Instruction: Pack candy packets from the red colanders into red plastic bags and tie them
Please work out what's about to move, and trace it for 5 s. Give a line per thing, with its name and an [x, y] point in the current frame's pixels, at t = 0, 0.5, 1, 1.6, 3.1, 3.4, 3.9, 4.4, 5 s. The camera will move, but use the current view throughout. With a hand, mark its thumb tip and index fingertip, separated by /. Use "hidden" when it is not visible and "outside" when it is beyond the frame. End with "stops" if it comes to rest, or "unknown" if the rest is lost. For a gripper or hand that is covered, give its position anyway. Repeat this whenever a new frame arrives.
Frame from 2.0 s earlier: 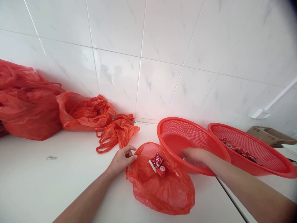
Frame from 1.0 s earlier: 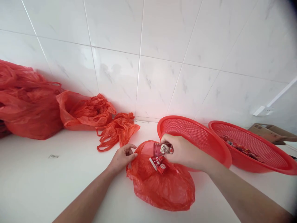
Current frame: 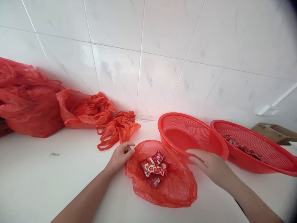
red plastic bag: [161, 176] [162, 174] [161, 172] [153, 169] [150, 162] [153, 159] [151, 167] [154, 171] [156, 174]
left hand: [135, 150]/[135, 147] [133, 147]/[132, 146] [132, 146]/[130, 145] [119, 140]/[120, 135] [145, 187]/[142, 152] [147, 157]/[145, 155] [142, 157]/[140, 163] [151, 169]/[146, 160] [140, 161]/[142, 156]
right hand: [192, 157]/[186, 153] [192, 152]/[188, 150] [192, 154]/[189, 145] [179, 157]/[173, 151] [165, 163]/[171, 138] [161, 154]/[157, 146] [156, 167]/[160, 175] [157, 162]/[156, 153] [176, 152]/[172, 150]

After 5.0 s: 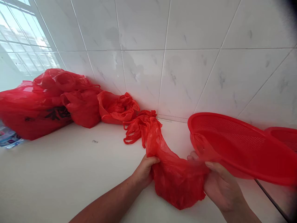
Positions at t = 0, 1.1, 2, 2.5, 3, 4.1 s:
left hand: [161, 159]/[163, 155] [155, 133]/[157, 141] [175, 158]/[174, 143] [173, 149]/[172, 153] [170, 144]/[169, 142] [161, 144]/[163, 142]
right hand: [205, 158]/[200, 154] [211, 139]/[214, 140] [179, 144]/[177, 152] [185, 140]/[179, 146] [189, 151]/[173, 152] [199, 140]/[193, 142]

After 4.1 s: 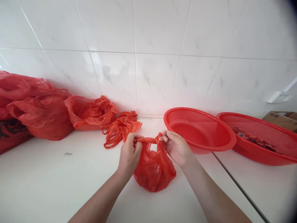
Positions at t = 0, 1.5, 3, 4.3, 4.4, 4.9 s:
red plastic bag: [155, 167] [154, 166] [159, 167] [157, 170] [159, 172] [156, 167]
left hand: [138, 141]/[141, 139] [154, 167]/[150, 146] [164, 150]/[161, 151] [159, 147]/[155, 141] [163, 157]/[156, 145] [154, 148]/[156, 150]
right hand: [168, 131]/[164, 133] [160, 160]/[159, 151] [156, 138]/[154, 137] [152, 148]/[152, 154] [153, 146]/[153, 149] [160, 145]/[159, 147]

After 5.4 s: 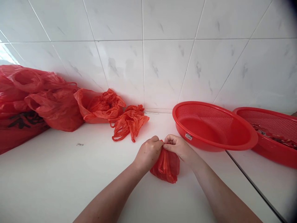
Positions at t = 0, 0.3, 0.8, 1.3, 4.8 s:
left hand: [159, 146]/[161, 152] [157, 147]/[160, 151] [159, 147]/[162, 151] [163, 155]/[165, 157] [72, 126]/[77, 123]
right hand: [163, 146]/[166, 146] [165, 149]/[164, 145] [166, 145]/[164, 145] [166, 144]/[168, 141] [161, 142]/[160, 144]

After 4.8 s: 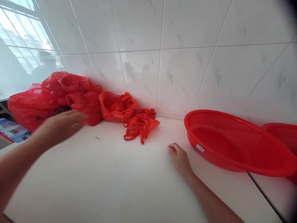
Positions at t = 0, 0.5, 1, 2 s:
red plastic bag: hidden [148, 125] [156, 123] [167, 158]
left hand: [95, 122]/[99, 120] [142, 131]/[146, 125] [144, 131]/[144, 128] [162, 159]/[167, 145]
right hand: [169, 148]/[168, 150] [148, 134]/[151, 126] [167, 132]/[168, 129] [179, 153]/[179, 156]

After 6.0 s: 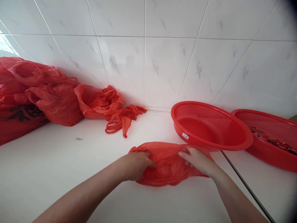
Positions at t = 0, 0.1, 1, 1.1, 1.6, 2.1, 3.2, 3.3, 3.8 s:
red plastic bag: [166, 164] [167, 166] [160, 157] stops
red plastic colander: [210, 126] [210, 126] [210, 126] [210, 126] [210, 126] [210, 126] [251, 129] [273, 133] outside
red plastic colander: [270, 138] [270, 138] [270, 138] [270, 138] [270, 138] outside hidden hidden outside
right hand: [180, 153]/[178, 154] [181, 156]/[176, 153] [230, 141]/[226, 137] [240, 139]/[242, 131] [223, 149]/[221, 134] [254, 148]/[255, 130] unknown

